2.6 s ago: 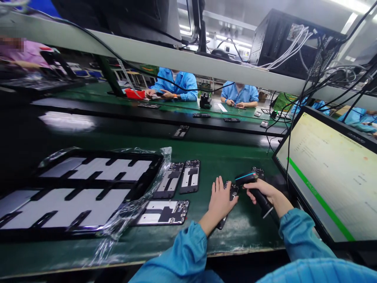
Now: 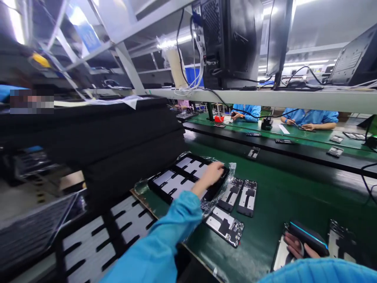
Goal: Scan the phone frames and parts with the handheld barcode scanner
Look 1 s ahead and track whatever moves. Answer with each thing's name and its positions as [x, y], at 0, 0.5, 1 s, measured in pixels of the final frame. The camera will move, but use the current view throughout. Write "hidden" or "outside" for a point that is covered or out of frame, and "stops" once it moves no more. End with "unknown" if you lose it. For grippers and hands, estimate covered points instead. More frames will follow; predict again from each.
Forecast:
thin white rectangular phone panel: [213, 175] [245, 194] [285, 216]

